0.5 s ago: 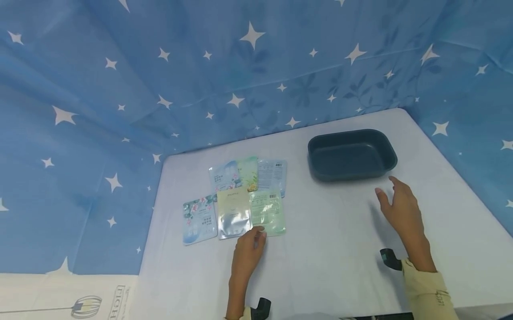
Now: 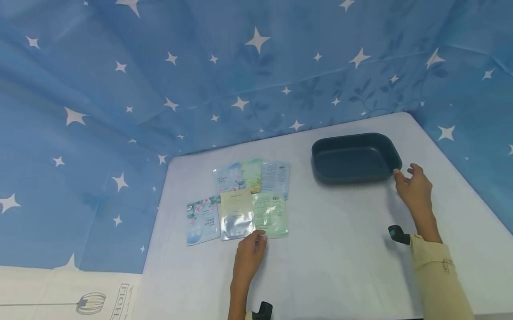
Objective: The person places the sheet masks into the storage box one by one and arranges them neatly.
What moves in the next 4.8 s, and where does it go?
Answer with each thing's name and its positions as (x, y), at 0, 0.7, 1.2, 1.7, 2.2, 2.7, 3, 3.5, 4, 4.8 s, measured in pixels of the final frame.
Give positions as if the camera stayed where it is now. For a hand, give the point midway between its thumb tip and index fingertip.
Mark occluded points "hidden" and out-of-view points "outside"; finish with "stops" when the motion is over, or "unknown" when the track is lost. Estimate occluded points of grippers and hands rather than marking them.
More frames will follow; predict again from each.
dark teal storage box: (356, 159) (355, 159) (356, 161) (356, 171) (356, 177) stops
left hand: (270, 237) (270, 235) (272, 235) (270, 235) (269, 233) (271, 233) (271, 230) (264, 224) (260, 219) (264, 219)
right hand: (412, 167) (402, 163) (406, 169) (408, 181) (407, 187) stops

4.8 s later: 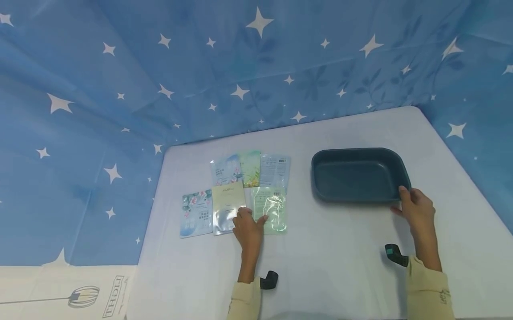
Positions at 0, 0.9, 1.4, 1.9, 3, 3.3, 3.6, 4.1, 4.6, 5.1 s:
pale green sheet mask packet: (269, 211) (271, 211) (267, 209) (266, 211) (266, 198) (269, 194) (279, 193) (304, 189) (324, 179) (338, 179)
left hand: (263, 215) (259, 216) (253, 210) (258, 212) (256, 200) (260, 198) (272, 196) (294, 193) (313, 178) (328, 172)

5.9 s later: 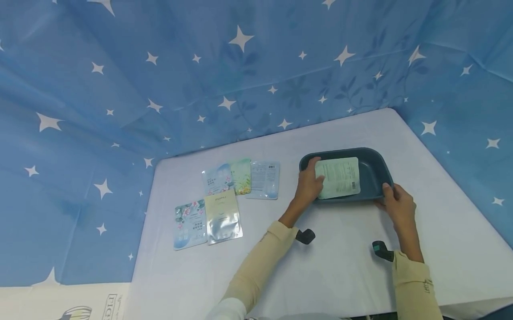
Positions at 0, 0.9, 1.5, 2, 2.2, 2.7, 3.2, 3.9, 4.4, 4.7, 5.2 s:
left hand: (326, 167) (328, 184) (331, 181) (314, 184) (298, 189) (259, 198) (223, 208) (214, 212) stops

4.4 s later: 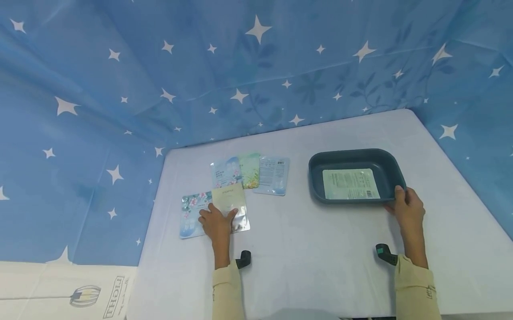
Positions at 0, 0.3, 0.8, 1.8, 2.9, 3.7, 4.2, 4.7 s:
cream and silver sheet mask packet: (231, 208) (231, 209) (230, 209) (227, 207) (266, 192) (311, 183) (321, 180) (320, 173)
left hand: (227, 209) (227, 209) (223, 208) (220, 207) (261, 189) (300, 176) (307, 169) (317, 169)

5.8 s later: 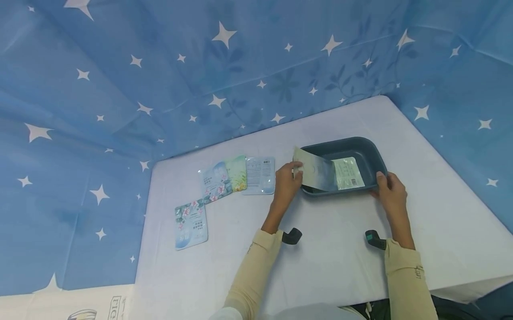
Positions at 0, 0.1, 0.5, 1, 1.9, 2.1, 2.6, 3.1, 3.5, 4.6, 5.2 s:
cream and silver sheet mask packet: (315, 172) (318, 172) (329, 173) (332, 175) stops
left hand: (306, 168) (308, 169) (316, 174) (313, 178) (312, 177) (308, 179) (285, 184) (250, 201) (232, 211) (202, 217) (192, 222)

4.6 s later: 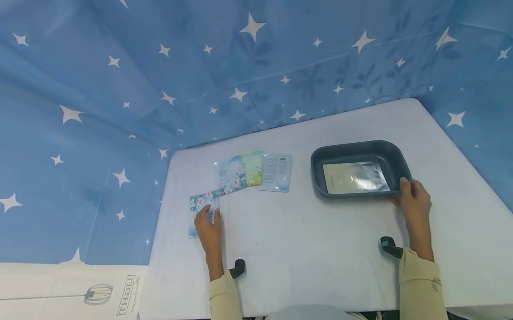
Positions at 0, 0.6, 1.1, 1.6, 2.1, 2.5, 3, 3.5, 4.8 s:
blue floral sheet mask packet: (204, 214) (205, 213) (204, 214) (205, 215) (205, 219) (207, 219) (218, 207) (240, 195) (322, 158)
left hand: (217, 209) (207, 214) (204, 214) (202, 214) (195, 219) (194, 220) (210, 205) (233, 194) (315, 152)

